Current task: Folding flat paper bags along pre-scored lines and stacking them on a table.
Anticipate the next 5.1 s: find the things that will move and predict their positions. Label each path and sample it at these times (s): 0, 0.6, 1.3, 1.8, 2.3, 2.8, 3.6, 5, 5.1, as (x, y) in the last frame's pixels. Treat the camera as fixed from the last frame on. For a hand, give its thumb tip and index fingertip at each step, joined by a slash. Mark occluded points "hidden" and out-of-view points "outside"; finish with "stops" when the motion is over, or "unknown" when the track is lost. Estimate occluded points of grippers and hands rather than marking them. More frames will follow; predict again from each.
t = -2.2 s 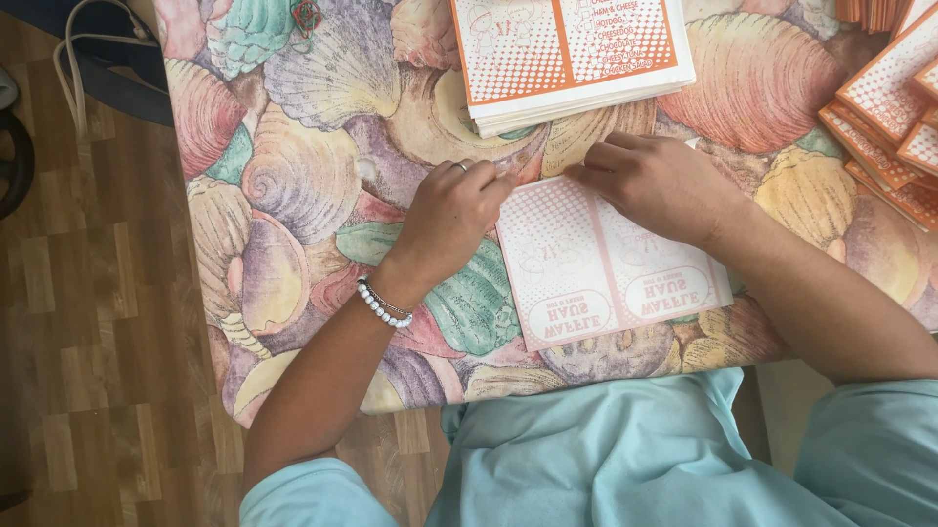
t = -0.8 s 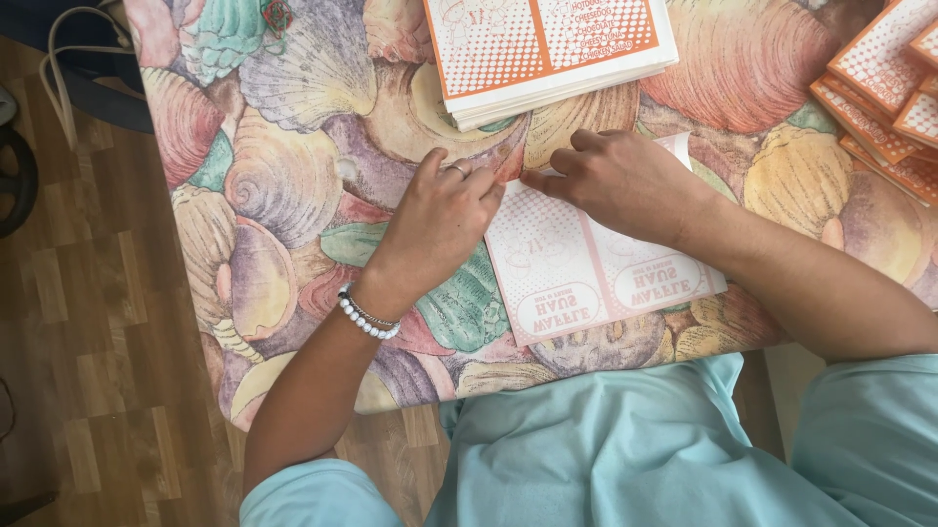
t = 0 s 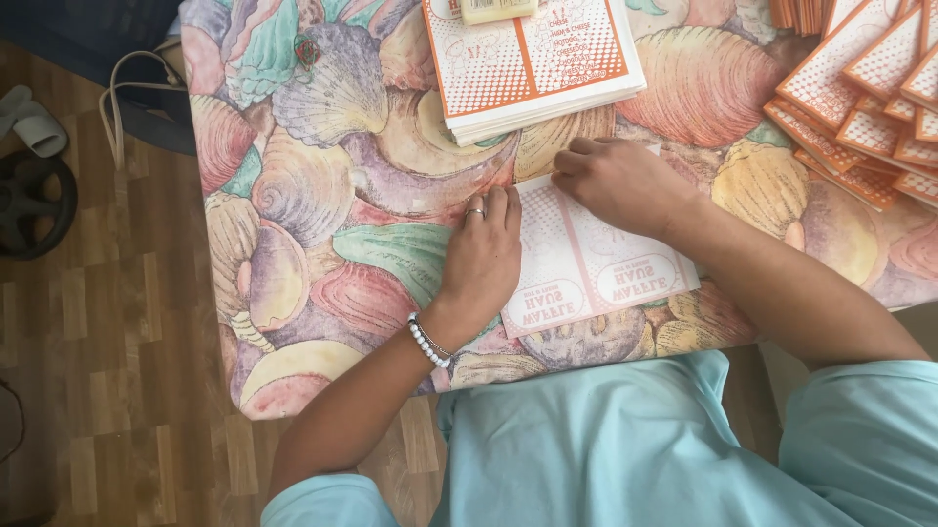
orange and white Waffle Haus paper bag: (583, 243) (578, 243) (577, 244) (578, 245) (578, 243) (579, 243) (578, 242) (581, 247) (604, 219)
left hand: (504, 230)/(512, 187) (508, 213)/(530, 179) (520, 203)/(545, 173) (527, 207)/(549, 169) (528, 203)/(555, 176) (522, 208)/(551, 176) (499, 222)/(509, 191) (587, 217)/(589, 178) (595, 198)/(589, 174)
right hand: (572, 184)/(567, 183) (590, 173)/(585, 172) (596, 171)/(578, 172) (626, 165)/(590, 165) (628, 165)/(596, 166) (664, 149)/(647, 152) (551, 194)/(547, 198) (697, 102)/(675, 107) (740, 78)/(690, 88)

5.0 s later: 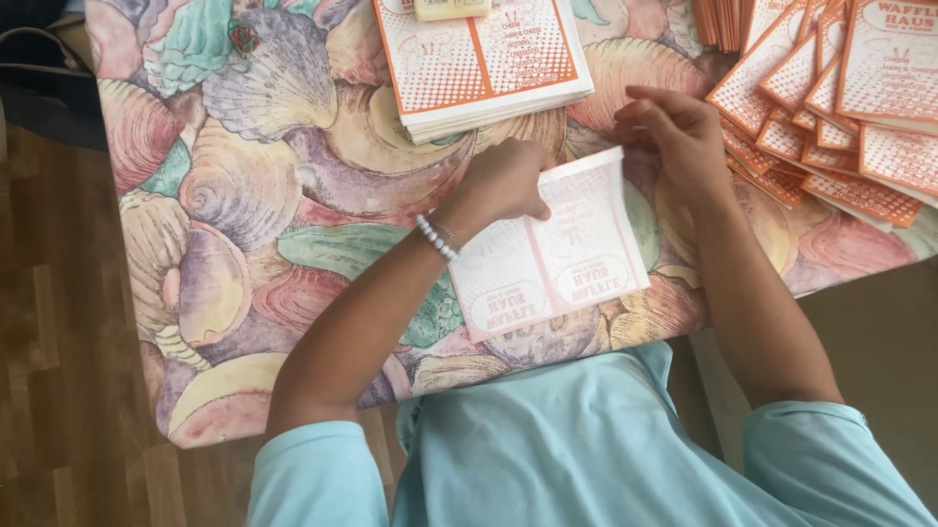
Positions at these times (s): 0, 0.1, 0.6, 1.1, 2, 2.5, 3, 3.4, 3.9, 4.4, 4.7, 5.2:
orange and white Waffle Haus paper bag: (539, 246) (564, 217) (528, 158) (514, 165) (512, 157) (529, 159) (516, 245) stops
left hand: (544, 217)/(545, 179) (555, 197)/(548, 174) (463, 153)/(466, 149) (461, 171)/(439, 200) (471, 177)/(460, 185) (492, 205)/(485, 221) (443, 222)/(427, 193) (445, 225)/(423, 189) (446, 226)/(419, 182) (447, 225)/(417, 169) (447, 225)/(418, 183) (443, 223)/(422, 186)
right hand: (643, 107)/(624, 112) (681, 86)/(635, 95) (751, 81)/(711, 51) (416, 118)/(423, 119) (418, 115)/(407, 96) (422, 98)/(426, 99) (435, 171)/(430, 163) (432, 173)/(431, 163) (429, 172)/(430, 163) (441, 177)/(438, 178) (444, 185)/(447, 186) (444, 186)/(454, 185)

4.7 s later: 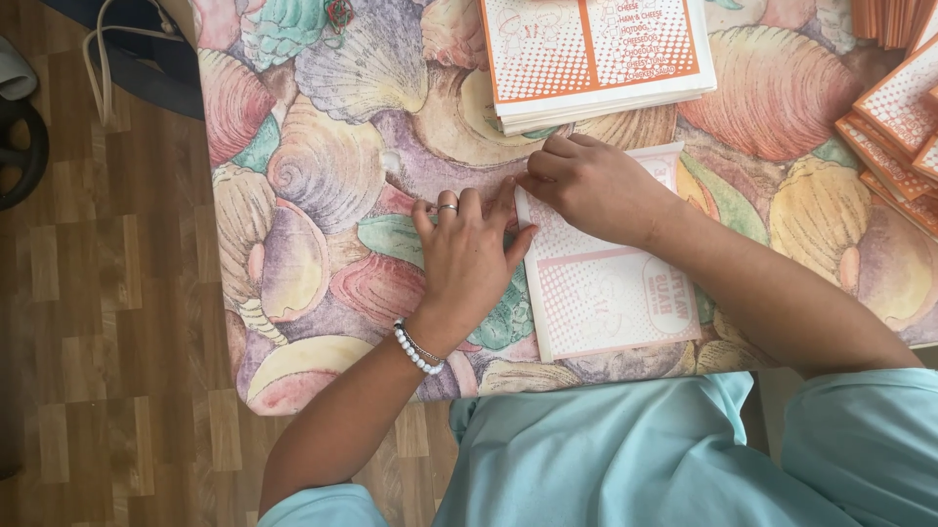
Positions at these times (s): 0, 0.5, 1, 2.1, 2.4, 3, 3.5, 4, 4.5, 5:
left hand: (536, 229)/(509, 181) (532, 226)/(513, 184) (531, 226)/(513, 181) (532, 213)/(526, 147) (536, 212)/(547, 166) (554, 205)/(551, 171) (555, 205)/(553, 173) (557, 210)/(566, 161) stops
right hand: (536, 184)/(538, 186) (537, 185)/(546, 184) (537, 182)/(546, 183) (532, 191)/(542, 188) (625, 160)/(613, 162) (673, 165)/(665, 170) (659, 168)/(656, 172) (667, 177)/(615, 164) (664, 172)/(604, 163) (664, 168)/(604, 161)

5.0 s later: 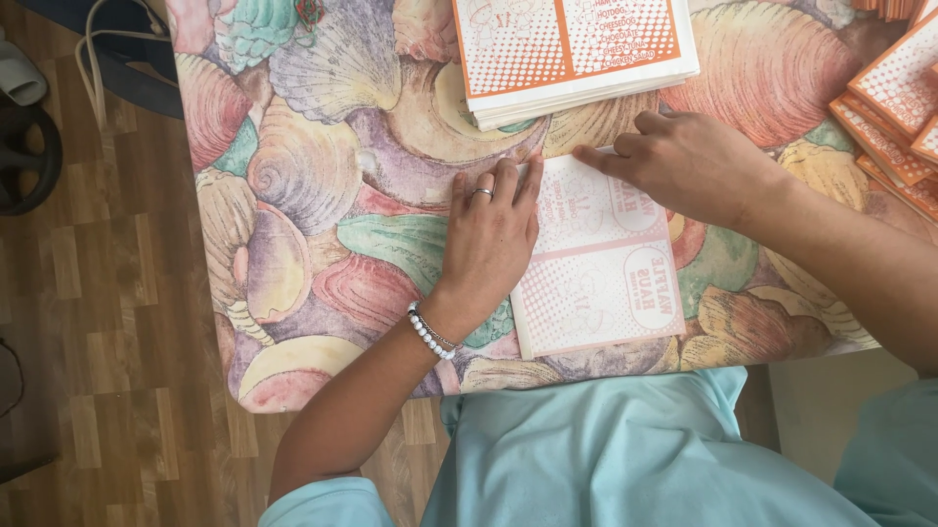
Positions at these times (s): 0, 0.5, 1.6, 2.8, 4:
orange and white Waffle Haus paper bag: (592, 250) (594, 249) (590, 254) (645, 138) (596, 199)
left hand: (533, 208)/(540, 153) (536, 208)/(543, 160) (503, 204)/(511, 170) (543, 153)/(543, 134) (572, 150)/(578, 137)
right hand: (644, 157)/(583, 152) (640, 157)/(625, 157) (579, 180)/(580, 185) (661, 135)/(690, 97) (622, 207)/(655, 48)

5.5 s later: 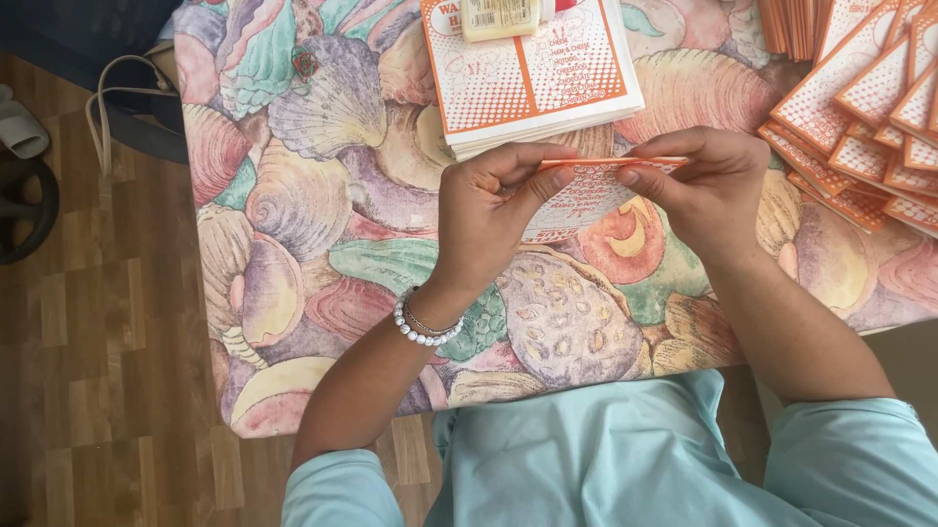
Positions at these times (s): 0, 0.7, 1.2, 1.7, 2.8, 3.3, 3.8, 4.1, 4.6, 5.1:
orange and white Waffle Haus paper bag: (589, 195) (563, 189) (543, 192) (553, 180) (576, 199) (549, 172) (566, 227) (573, 225) stops
left hand: (574, 170)/(578, 151) (543, 157)/(546, 148) (525, 147)/(530, 148) (518, 139)/(519, 134) (536, 151)/(527, 158) (502, 143)/(500, 136) (521, 222)/(535, 205) (534, 257)/(547, 219) stops
right hand: (615, 172)/(638, 146) (606, 180)/(633, 161) (584, 214)/(603, 188) (630, 158)/(640, 148) (601, 123)/(624, 95) (523, 184)/(529, 184) (548, 273)/(552, 272) (549, 276)/(546, 272) (579, 267)/(577, 266) (596, 268)/(593, 267)

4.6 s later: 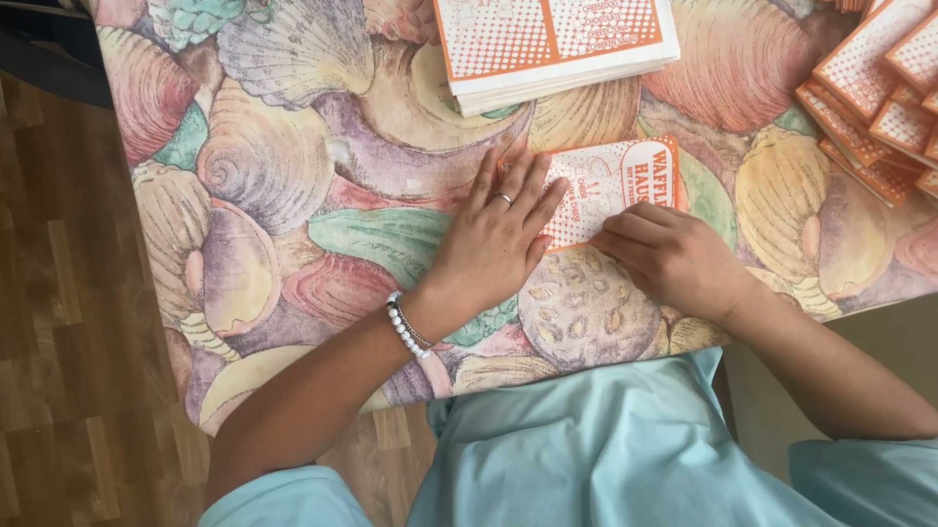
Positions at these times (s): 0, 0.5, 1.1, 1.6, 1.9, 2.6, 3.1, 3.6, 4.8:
orange and white Waffle Haus paper bag: (594, 195) (597, 199) (598, 197) (597, 194) (601, 193) (595, 195) (594, 190) (598, 198) (683, 114)
left hand: (553, 237)/(569, 183) (548, 241)/(566, 184) (548, 243)/(568, 182) (550, 241)/(568, 183) (552, 241)/(572, 183) (546, 249)/(544, 181) (547, 248)/(566, 191) (547, 249)/(559, 184) (589, 140)/(588, 133)
right hand: (602, 245)/(599, 244) (622, 247)/(617, 245) (609, 189)/(598, 184) (666, 138)/(669, 162) (644, 241)/(627, 238) (592, 177)/(567, 145) (632, 242)/(617, 231) (605, 201)/(574, 163) (702, 146)/(790, 53)

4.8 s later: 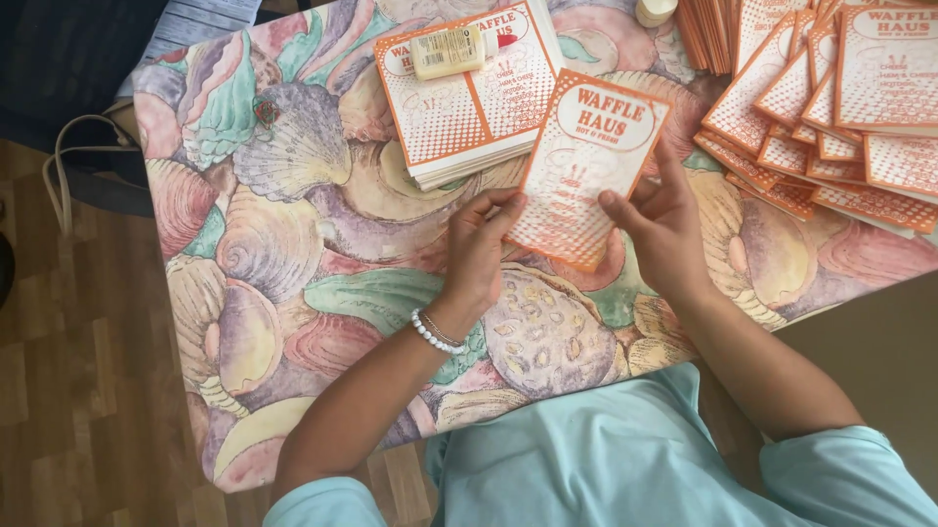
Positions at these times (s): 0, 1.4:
orange and white Waffle Haus paper bag: (589, 170) (774, 67)
left hand: (518, 198)/(518, 193) (428, 142)/(398, 124)
right hand: (602, 192)/(653, 118) (458, 141)/(466, 135)

